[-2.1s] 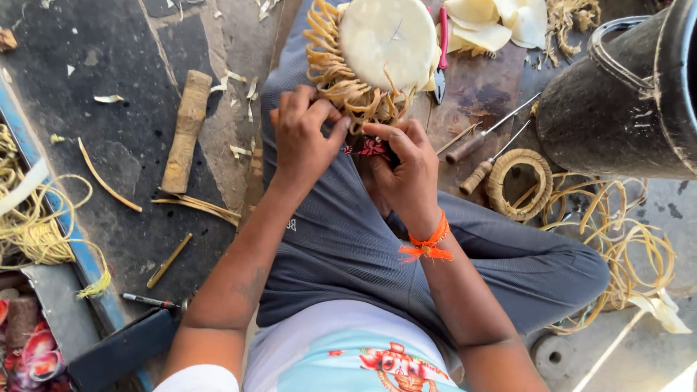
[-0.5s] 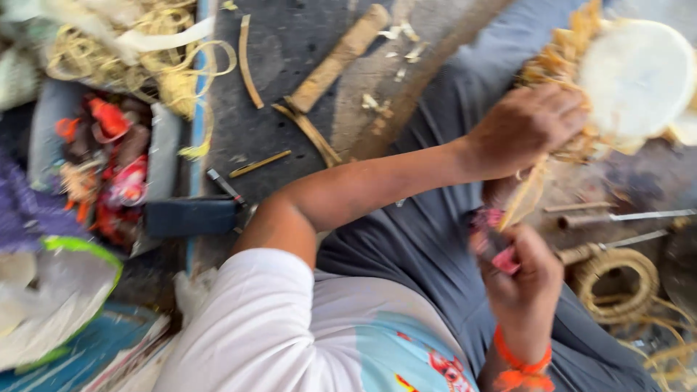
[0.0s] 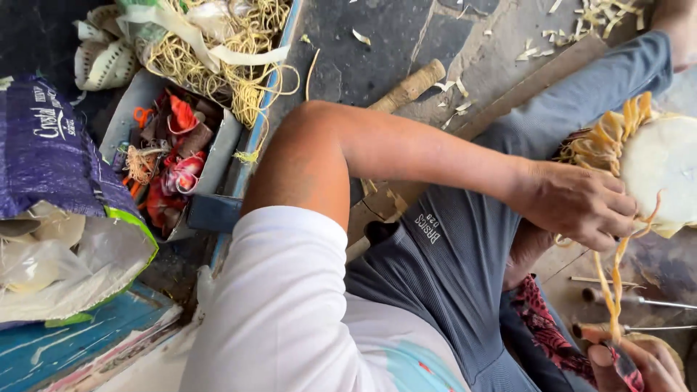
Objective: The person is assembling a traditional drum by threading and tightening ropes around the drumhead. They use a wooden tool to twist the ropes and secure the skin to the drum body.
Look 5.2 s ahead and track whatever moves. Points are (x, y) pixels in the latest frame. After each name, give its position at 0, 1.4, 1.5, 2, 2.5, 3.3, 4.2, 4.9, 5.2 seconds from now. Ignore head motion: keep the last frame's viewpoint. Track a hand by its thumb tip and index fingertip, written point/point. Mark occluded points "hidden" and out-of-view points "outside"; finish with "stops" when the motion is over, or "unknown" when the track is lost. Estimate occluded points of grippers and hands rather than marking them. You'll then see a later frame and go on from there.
small drum with cream skin head: (656, 174) (694, 163) outside outside (691, 195) (655, 184) (667, 189) stops
red and black patterned cloth: (550, 332) (619, 223) (625, 226) (632, 267) (692, 370) hidden (596, 304) (662, 336) (623, 305)
tan rawhide lacing strip: (612, 283) (571, 188) (578, 189) (544, 188) (630, 269) (636, 228) (630, 236) (624, 226) (601, 227)
left hand: (592, 232)/(592, 226) (535, 180)/(517, 189) (538, 192)/(521, 193) (494, 199)/(491, 193) (596, 205)/(591, 202) (598, 209)/(588, 204) (602, 237)/(590, 242) (625, 241)/(623, 232) (612, 239)/(621, 231)
right hand: (603, 345)/(602, 340) (644, 219)/(673, 193) (640, 214)/(669, 196) (664, 197)/(680, 205) (628, 370)/(641, 376) (651, 251)/(623, 236) (520, 315)/(532, 302) (602, 246)/(621, 250) (590, 233)/(598, 243)

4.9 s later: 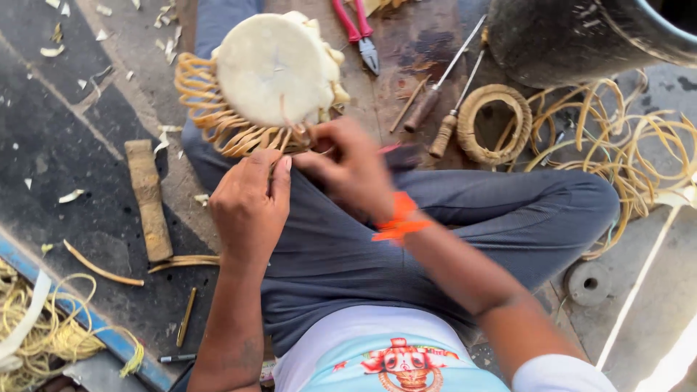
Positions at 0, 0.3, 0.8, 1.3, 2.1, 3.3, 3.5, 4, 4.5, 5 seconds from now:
small drum with cream skin head: (270, 82) (270, 82) (270, 82) (270, 82) (270, 82) (257, 92) stops
red and black patterned cloth: (400, 158) (375, 157) (374, 167) (372, 164) (388, 167) (324, 236) (321, 231) (346, 208) (390, 329) (382, 390)
tan rawhide lacing strip: (283, 142) (282, 152) (287, 133) (283, 140) (345, 139) (306, 176) (307, 173) (297, 187) (224, 192) (231, 200)
left hand: (286, 160)/(277, 158) (285, 163)/(283, 149) (284, 143)/(285, 147) (286, 151)/(289, 148) (269, 149)/(269, 158) (254, 151)/(223, 125) (234, 180)/(224, 177) (302, 263)/(281, 258) (221, 224)/(209, 224) (218, 226)/(209, 224)
right hand: (301, 159)/(317, 141) (295, 153)/(310, 147) (295, 202)/(288, 181) (292, 141)/(299, 131) (413, 144)/(412, 151) (313, 217)/(319, 213) (331, 209)/(323, 212) (364, 155)/(363, 146) (340, 359)/(338, 343) (340, 327)/(339, 320)

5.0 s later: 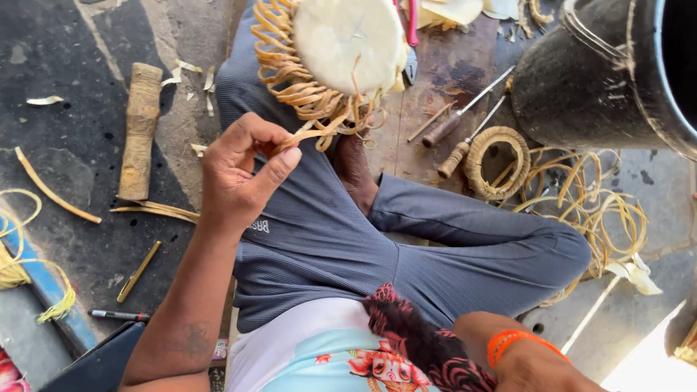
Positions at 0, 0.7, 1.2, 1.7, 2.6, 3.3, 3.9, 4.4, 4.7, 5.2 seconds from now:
small drum with cream skin head: (343, 52) (343, 52) (343, 52) (343, 52) (343, 52) (361, 53) (350, 52) stops
red and black patterned cloth: (419, 340) hidden hidden hidden (380, 244) (409, 250) (414, 240) (371, 199) (377, 210) (386, 226)
tan rawhide lacing strip: (318, 131) (315, 127) (309, 129) (323, 127) (317, 150) (401, 182) (312, 216) (351, 124) (352, 130) (348, 129)
left hand: (297, 151)/(289, 147) (297, 138)/(285, 127) (305, 141)/(286, 119) (305, 138)/(295, 138) (302, 175)/(292, 170) (355, 96)/(344, 96) (331, 120)/(337, 124) (334, 146)/(340, 138) (347, 131)/(343, 129) (312, 139)/(298, 144)
right hand: (383, 278)/(389, 268) (381, 167)/(383, 162) (383, 175)/(384, 166) (397, 185)/(401, 174) (386, 126)/(388, 110) (462, 251)/(449, 264) (347, 254)/(339, 259) (371, 117)/(368, 126) (335, 188)/(334, 170) (394, 150)/(400, 174)

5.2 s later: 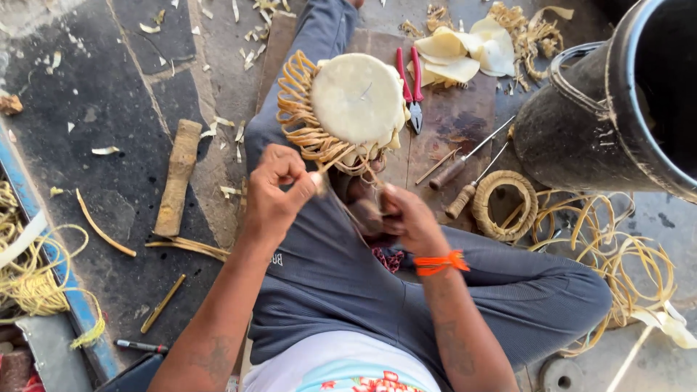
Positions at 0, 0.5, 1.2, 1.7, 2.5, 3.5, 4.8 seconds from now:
red and black patterned cloth: (387, 257) (384, 253) (379, 245) (365, 219) (415, 276) (403, 256) hidden
tan rawhide lacing strip: (348, 169) (349, 178) (363, 189) (315, 175) (400, 203) (330, 198) (382, 187)
left hand: (316, 178)/(304, 182) (349, 221)/(352, 209) (341, 209)/(335, 200) (297, 191)/(293, 191) (308, 155)/(302, 144) (328, 205)/(329, 207) (392, 144)/(380, 134)
right hand: (391, 186)/(398, 208) (329, 228)/(328, 210) (380, 208)/(365, 182) (361, 145)/(352, 147) (449, 248)/(436, 251) (406, 214)/(401, 213) (387, 202)/(380, 223)

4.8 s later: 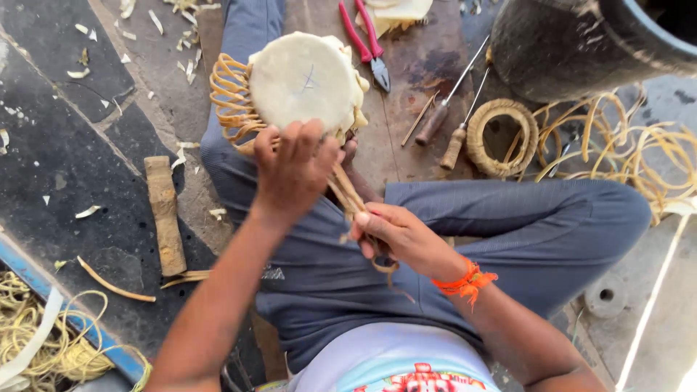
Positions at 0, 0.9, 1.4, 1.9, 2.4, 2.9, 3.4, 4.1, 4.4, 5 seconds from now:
small drum with cream skin head: (300, 93) (293, 110) (281, 99) (273, 95) (251, 76) (244, 55) (260, 84) (257, 131) stops
awl with light wooden handle: (461, 131) (465, 137) (451, 163) (378, 166) (359, 134) (347, 119) (347, 158) (304, 140) (305, 124) hidden
tan rawhide lacing strip: (348, 196) (274, 138) (263, 131) (256, 135) (247, 120) (238, 107) (284, 156) (317, 207) (314, 179) (282, 172)
left hand: (346, 144)/(330, 137) (268, 84)/(259, 93) (255, 70)/(250, 81) (255, 81)/(247, 84) (233, 69)/(232, 78) (221, 55)/(222, 78) (274, 110)/(269, 117) (372, 272)/(380, 258) (287, 199)/(289, 175) (343, 220)/(338, 213)
right hand: (358, 212)/(357, 234) (441, 169)/(466, 146) (443, 184)/(449, 167) (395, 191)/(385, 156) (377, 154)/(362, 125) (358, 135)/(349, 109) (344, 175)/(342, 150) (299, 161)/(299, 146) (330, 149)/(323, 157) (349, 226)/(338, 192)

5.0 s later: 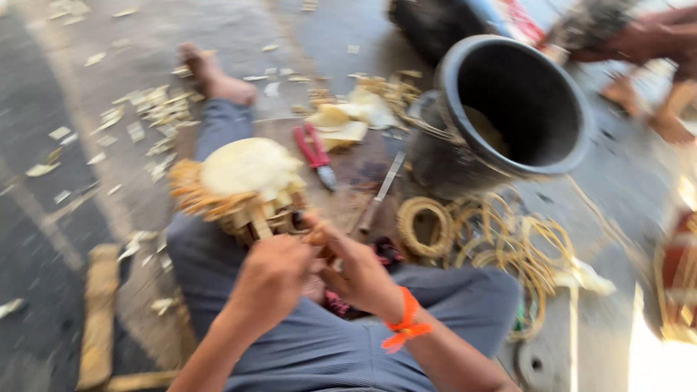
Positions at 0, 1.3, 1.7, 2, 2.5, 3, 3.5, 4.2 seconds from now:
small drum with cream skin head: (251, 187) (251, 187) (244, 195) (242, 194) stops
awl with light wooden handle: hidden hidden (288, 208) (287, 221) (285, 222) stops
tan rawhide lacing strip: (265, 226) (371, 240) (240, 192) (226, 197) (231, 197) (242, 188) stops
left hand: (313, 265)/(309, 259) (341, 261)/(363, 222) (238, 162)/(235, 159) (226, 180)/(224, 180) (231, 177)/(225, 181) (228, 176)/(225, 186) (233, 180)/(226, 184) (239, 217)/(236, 214)
right hand: (318, 269)/(310, 239) (424, 251)/(442, 226) (296, 227)/(305, 205) (296, 241)/(301, 218) (291, 243)/(298, 219) (258, 180)/(258, 171) (241, 175)/(242, 173) (244, 175)/(249, 171)

